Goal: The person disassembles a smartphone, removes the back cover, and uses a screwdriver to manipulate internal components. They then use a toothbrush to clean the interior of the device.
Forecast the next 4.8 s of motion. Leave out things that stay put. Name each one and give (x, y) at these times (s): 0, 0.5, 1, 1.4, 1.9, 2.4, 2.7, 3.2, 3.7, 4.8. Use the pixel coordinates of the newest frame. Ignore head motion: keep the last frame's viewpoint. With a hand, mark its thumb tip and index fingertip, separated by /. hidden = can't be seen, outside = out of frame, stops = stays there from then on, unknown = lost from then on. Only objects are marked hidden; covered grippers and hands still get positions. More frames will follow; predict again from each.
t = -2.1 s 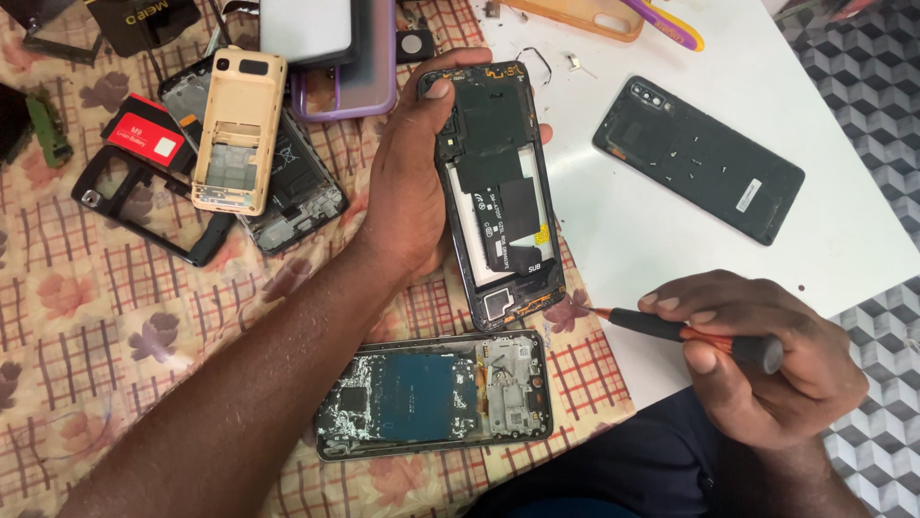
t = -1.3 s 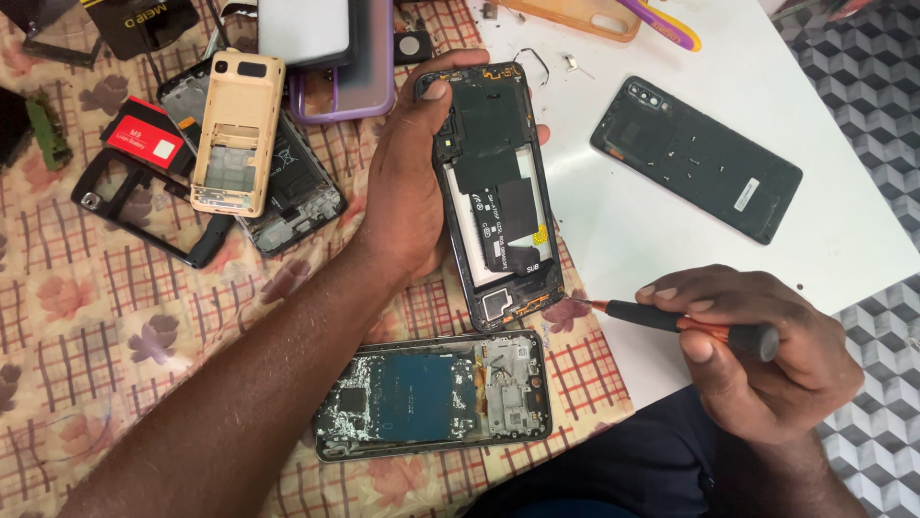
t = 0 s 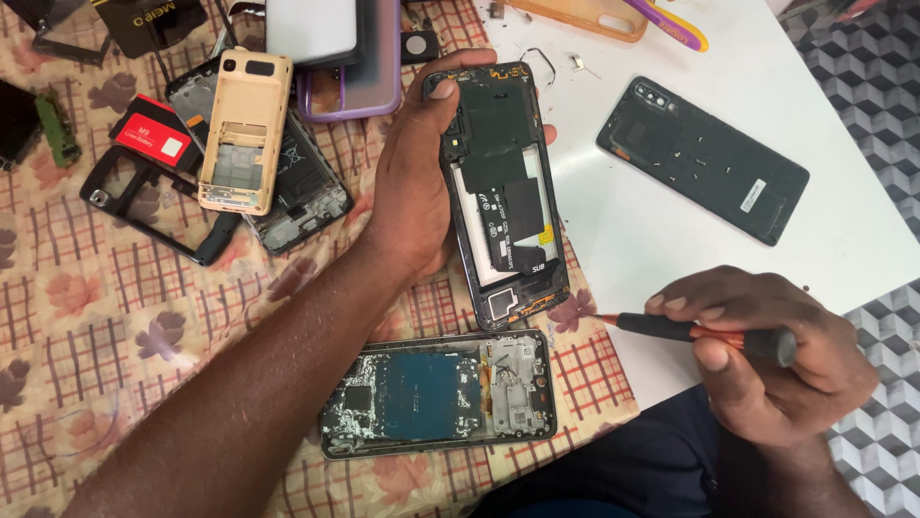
black and orange screwdriver: (691, 331) (686, 326) (689, 330) (693, 327) (695, 321) (690, 318) (684, 317) stops
right hand: (709, 325)/(713, 309) (700, 324)/(706, 304) (705, 328)/(711, 309) (706, 319)/(711, 304) (711, 319)/(716, 302) (705, 315)/(710, 298) (699, 315)/(703, 295) (693, 318)/(701, 301) (687, 315)/(694, 295) (696, 316)/(699, 292)

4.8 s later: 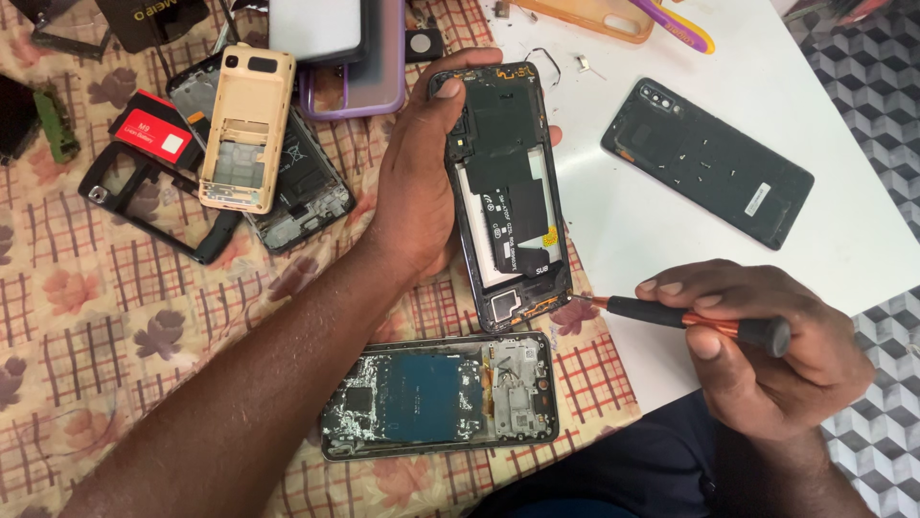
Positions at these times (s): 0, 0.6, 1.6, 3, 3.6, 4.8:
black and orange screwdriver: (684, 318) (702, 319) (695, 311) (691, 316) (693, 319) (706, 335)
right hand: (700, 320)/(703, 296) (726, 313)/(724, 303) (714, 305)/(715, 291) (706, 315)/(707, 296) (715, 317)/(715, 298) (719, 338)/(727, 320)

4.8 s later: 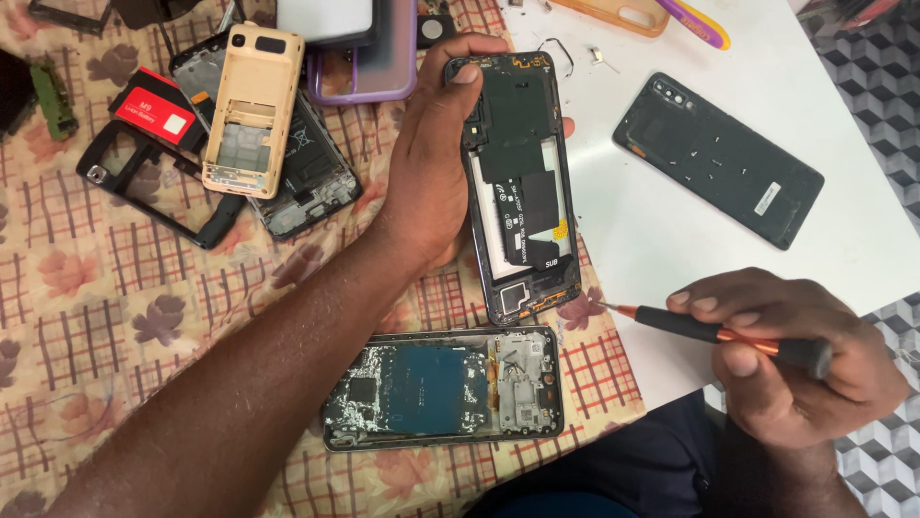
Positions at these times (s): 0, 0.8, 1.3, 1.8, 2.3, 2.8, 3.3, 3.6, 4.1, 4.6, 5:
right hand: (730, 336)/(737, 318) (721, 329)/(733, 313) (718, 323)/(725, 312) (721, 323)/(729, 307) (717, 322)/(725, 310) (729, 325)/(733, 308) (716, 322)/(725, 306) (724, 318)/(734, 307) stops

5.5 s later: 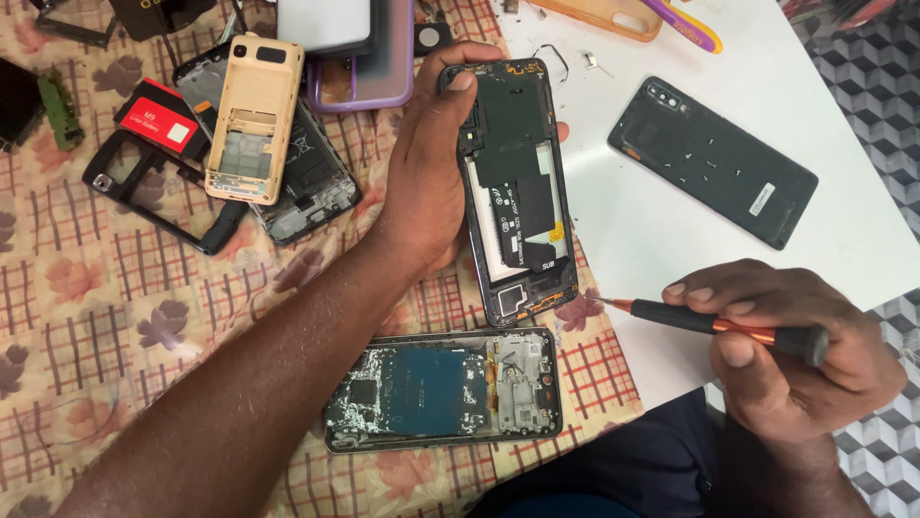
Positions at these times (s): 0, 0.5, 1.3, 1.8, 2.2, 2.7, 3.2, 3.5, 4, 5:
black and orange screwdriver: (713, 324) (700, 326) (724, 335) (604, 325) (596, 317) (594, 328) (605, 342) (608, 328) (616, 315) (629, 322)
right hand: (729, 319)/(731, 309) (719, 325)/(725, 303) (738, 333)/(743, 319) (596, 348)/(591, 308) (582, 329)/(602, 303) (591, 343)/(580, 307) (581, 326)/(588, 299) (603, 310)/(599, 287) (624, 313)/(593, 278) (613, 307)/(601, 282)

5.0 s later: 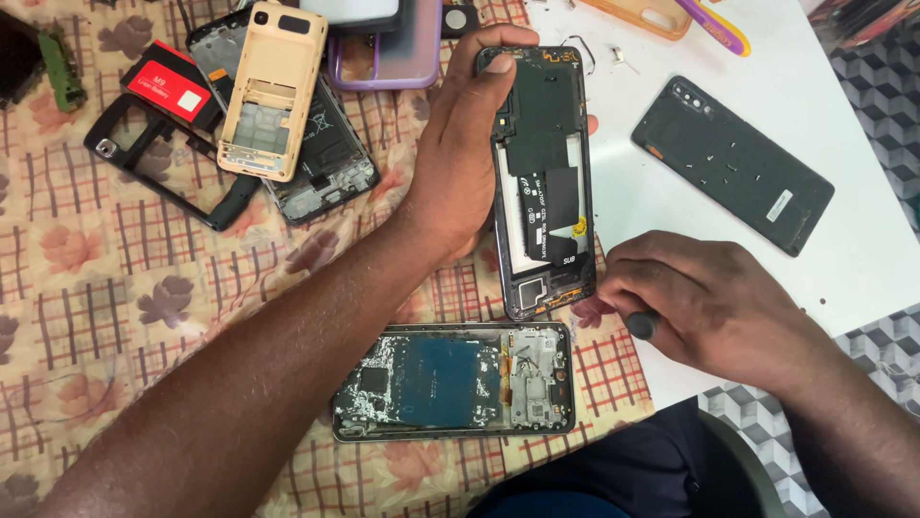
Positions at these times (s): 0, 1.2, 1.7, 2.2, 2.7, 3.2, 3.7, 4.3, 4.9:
black and orange screwdriver: (641, 321) (629, 344) (651, 338) (812, 329) (737, 357) (753, 331) (705, 307) (694, 307) (683, 318)
opened black smartphone with yellow sticker: (539, 181) (538, 180) (535, 182) (533, 184) (535, 184) (528, 188) stops
left hand: (501, 66)/(531, 42) (501, 64)/(534, 39) (495, 64)/(527, 48) (496, 70)/(525, 51) (496, 67)/(526, 50) (489, 68)/(519, 51) (489, 76)/(517, 61) stops
right hand: (624, 306)/(616, 280) (598, 323)/(602, 298) (621, 317)/(604, 299) (911, 356)/(823, 349) (744, 383)/(695, 325) (691, 339)/(851, 259) (647, 323)/(779, 275) (638, 320)/(759, 279) (635, 328)/(738, 296)

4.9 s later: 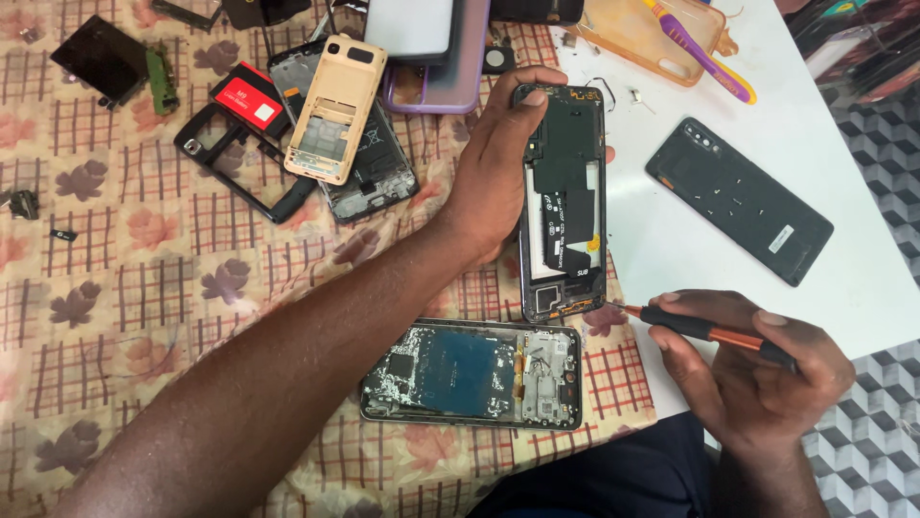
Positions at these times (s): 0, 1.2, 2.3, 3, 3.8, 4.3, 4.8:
black and orange screwdriver: (707, 329) (690, 320) (672, 322) (655, 328) stops
left hand: (539, 97)/(564, 83) (539, 103)/(567, 82) (574, 126)/(550, 87) stops
right hand: (660, 337)/(762, 310) (669, 333)/(724, 290) (643, 328)/(734, 304) (630, 335)/(694, 318) (636, 328)/(692, 309) stops

